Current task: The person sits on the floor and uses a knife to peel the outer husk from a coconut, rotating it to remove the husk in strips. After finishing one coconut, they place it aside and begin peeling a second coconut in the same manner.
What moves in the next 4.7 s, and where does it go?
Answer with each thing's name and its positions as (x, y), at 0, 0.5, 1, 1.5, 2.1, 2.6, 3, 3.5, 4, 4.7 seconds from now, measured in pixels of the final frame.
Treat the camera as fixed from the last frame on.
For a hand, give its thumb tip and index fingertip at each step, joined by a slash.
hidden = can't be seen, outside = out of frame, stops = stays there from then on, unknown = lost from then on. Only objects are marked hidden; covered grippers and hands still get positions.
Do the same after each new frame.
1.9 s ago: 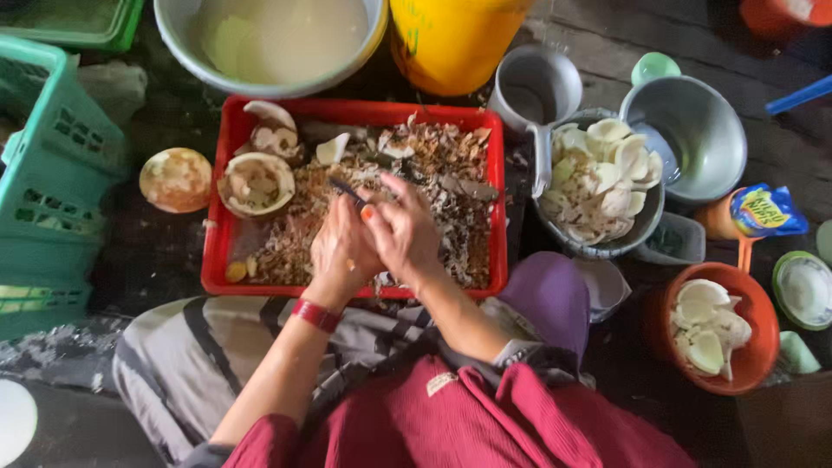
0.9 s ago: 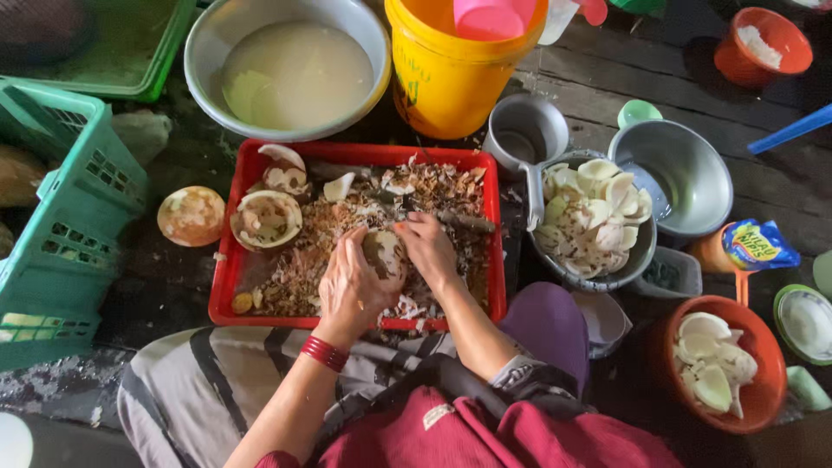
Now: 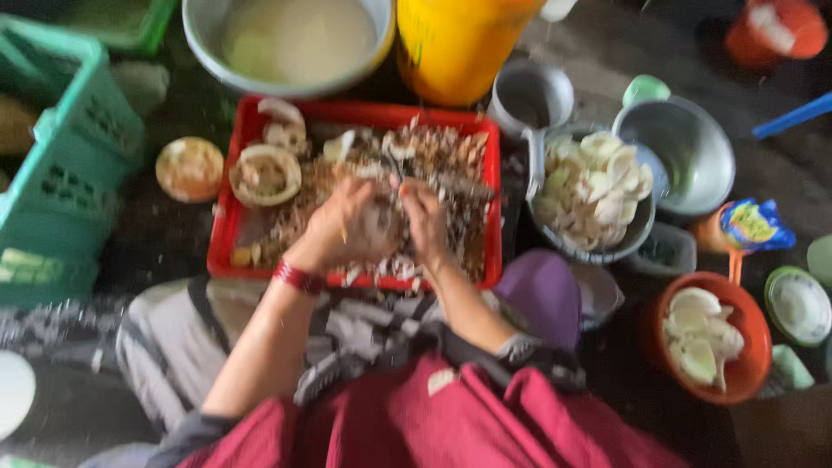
dark-handled peeling knife: (397, 174) (368, 189) (378, 187) (396, 191) (386, 194) (389, 194) (389, 186) (382, 185) (392, 185) (386, 173)
left hand: (388, 239)/(384, 186) (389, 242)/(358, 179) (394, 245)/(374, 201) (396, 240)/(363, 182) (389, 256)/(370, 202) (388, 257)/(384, 199) (397, 253)/(370, 201) (394, 255)/(375, 204) (392, 255)/(360, 198) (394, 246)/(377, 195)
right hand: (403, 188)/(396, 185) (376, 213)/(375, 217) (382, 196)/(380, 201) (398, 204)/(390, 204) (382, 202)/(375, 212) (401, 191)/(390, 199) (398, 195)/(388, 195) (386, 195)/(385, 196) (401, 192)/(383, 198) (382, 187)/(375, 202)

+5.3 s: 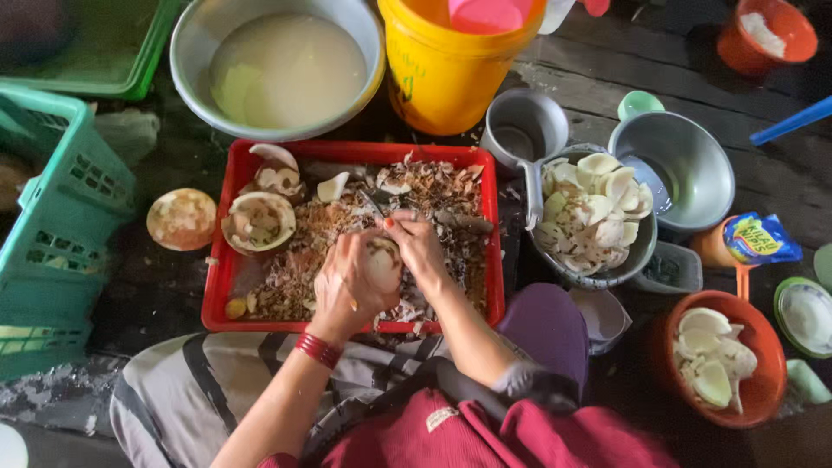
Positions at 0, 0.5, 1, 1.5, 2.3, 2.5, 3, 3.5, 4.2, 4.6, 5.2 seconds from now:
round white coconut with brown flecks: (376, 265) (367, 265) (372, 258) (373, 257) (371, 253) (373, 254) (367, 265) (367, 250) (377, 259) (381, 257) (376, 248)
dark-handled peeling knife: (377, 209) (367, 244) (396, 210) (351, 257) (395, 212) (386, 221) (369, 228) (378, 232) (395, 231) (388, 206) (389, 215)
left hand: (391, 277)/(376, 229) (387, 259)/(370, 224) (398, 282)/(365, 229) (385, 270)/(364, 221) (405, 287)/(373, 221) (393, 268)/(358, 220) (390, 263)/(373, 221) (389, 268)/(355, 220) (395, 270)/(374, 231) (403, 282)/(375, 229) (391, 260)/(373, 221)
right hand: (384, 231)/(375, 237) (379, 252)/(378, 235) (398, 222)/(388, 223) (368, 266)/(369, 243) (405, 227)/(391, 229) (398, 238)/(392, 229) (378, 242)/(377, 228) (381, 245)/(383, 237) (396, 245)/(396, 239) (386, 232)/(386, 231) (398, 227)/(390, 231)

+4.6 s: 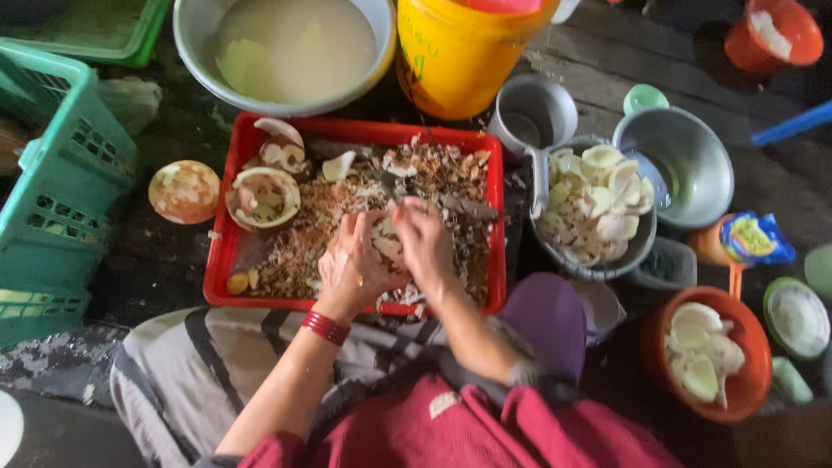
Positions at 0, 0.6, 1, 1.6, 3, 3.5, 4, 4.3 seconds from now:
round white coconut with brown flecks: (382, 244) (378, 235) (367, 251) (373, 247) (372, 242) (381, 244) (365, 255) (374, 249)
dark-handled peeling knife: (391, 194) (391, 203) (366, 211) (384, 215) (416, 193) (388, 195) (356, 219) (383, 212)
left hand: (403, 270)/(378, 216) (393, 248)/(376, 208) (395, 256)/(371, 207) (397, 257)/(376, 214) (392, 279)/(360, 209) (399, 267)/(375, 214) (393, 250)/(370, 221) (393, 264)/(375, 216)
right hand: (389, 220)/(388, 219) (400, 216)/(391, 220) (394, 225)/(391, 225) (389, 226)/(393, 216) (429, 210)/(412, 204) (387, 215)/(380, 216) (381, 227)/(384, 214) (390, 222)/(391, 220)

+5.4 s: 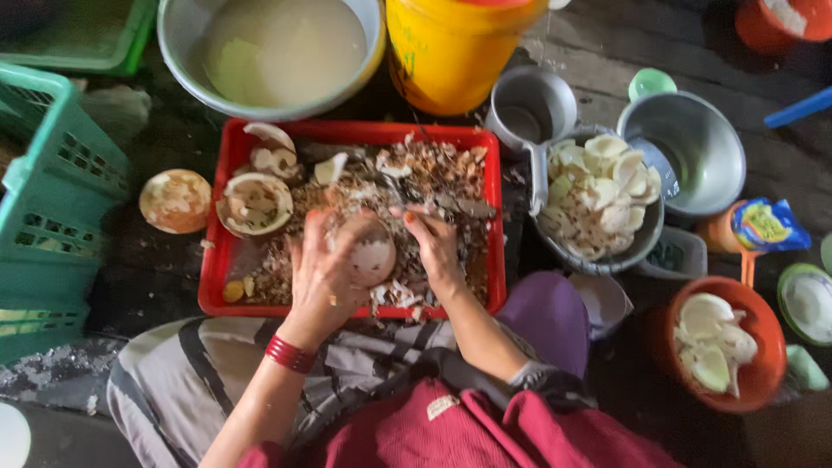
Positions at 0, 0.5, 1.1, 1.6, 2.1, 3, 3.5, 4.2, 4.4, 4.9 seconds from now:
dark-handled peeling knife: (397, 196) (386, 192) (384, 188) (347, 230) (380, 219) (387, 208) (357, 219) (378, 186) (367, 221) (360, 222)
left hand: (374, 288)/(364, 218) (389, 285)/(342, 217) (392, 270)/(363, 214) (391, 253)/(371, 214) (389, 265)/(360, 211) (390, 266)/(368, 225) (391, 260)/(366, 216) (391, 269)/(361, 213) (396, 263)/(367, 213) (391, 259)/(363, 226)
right hand: (402, 216)/(391, 213) (403, 219)/(389, 213) (387, 219)/(376, 226) (372, 235)/(371, 223) (393, 233)/(387, 232) (389, 224)/(387, 223) (365, 233)/(367, 222) (380, 212)/(368, 219) (382, 226)/(382, 215) (378, 231)/(382, 223)

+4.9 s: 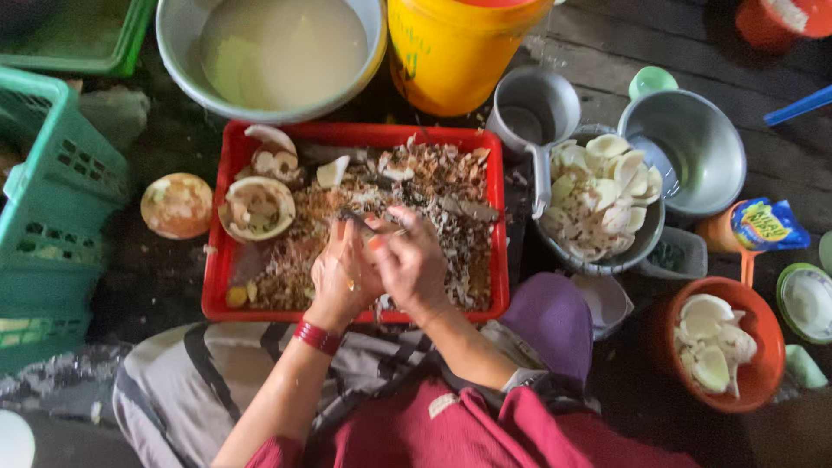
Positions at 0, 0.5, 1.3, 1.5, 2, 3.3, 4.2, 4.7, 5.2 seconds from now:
round white coconut with brown flecks: (365, 255) (376, 244) (375, 244) (370, 238) (363, 255) (368, 244) (368, 239) (364, 238) (372, 240)
dark-handled peeling knife: (360, 225) (372, 197) (395, 195) (402, 192) (374, 215) (403, 189) (398, 185) (377, 210) (376, 188)
left hand: (391, 262)/(363, 229) (392, 270)/(364, 215) (394, 269)/(362, 211) (395, 266)/(352, 210) (389, 250)/(359, 207) (377, 278)/(341, 219) (391, 257)/(351, 210) (383, 243)/(358, 210) (390, 252)/(369, 210)
right hand: (378, 234)/(382, 226) (368, 213)/(368, 222) (413, 198)/(391, 203) (412, 215)/(395, 214) (376, 221)/(381, 213) (419, 211)/(400, 207) (399, 217)/(388, 214) (377, 221)/(375, 216) (376, 201)/(366, 202)

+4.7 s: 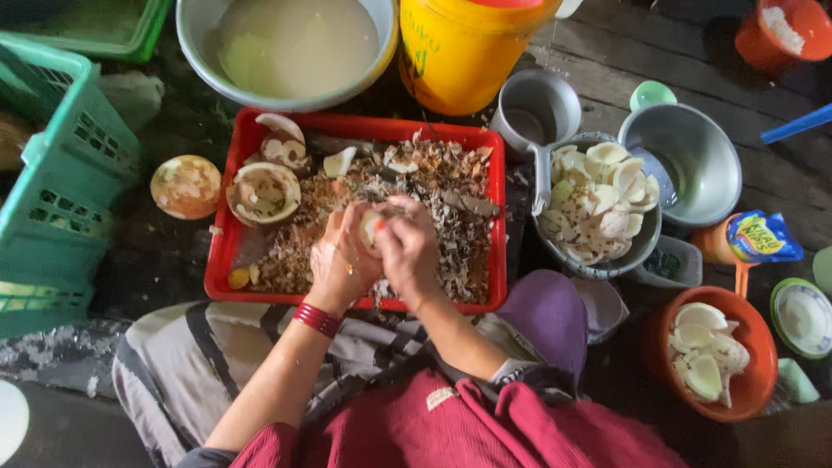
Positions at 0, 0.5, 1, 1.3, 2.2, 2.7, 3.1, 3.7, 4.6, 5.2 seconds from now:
dark-handled peeling knife: (383, 208) (383, 187) (390, 191) (396, 189) (384, 181) (380, 191) (389, 190) (410, 188) (409, 187) (388, 201)
left hand: (388, 241)/(365, 207) (394, 250)/(376, 207) (390, 266)/(347, 213) (393, 265)/(345, 206) (391, 258)/(363, 205) (389, 262)/(369, 205) (388, 273)/(354, 206) (390, 275)/(369, 206) (382, 280)/(350, 198) (380, 278)/(360, 212)
right hand: (383, 219)/(381, 214) (383, 200)/(372, 201) (406, 211)/(394, 207) (409, 212)/(397, 210) (389, 210)/(378, 214) (389, 208)/(382, 211) (399, 208)/(387, 205) (427, 214)/(404, 202) (413, 210)/(399, 205) (401, 219)/(393, 214)

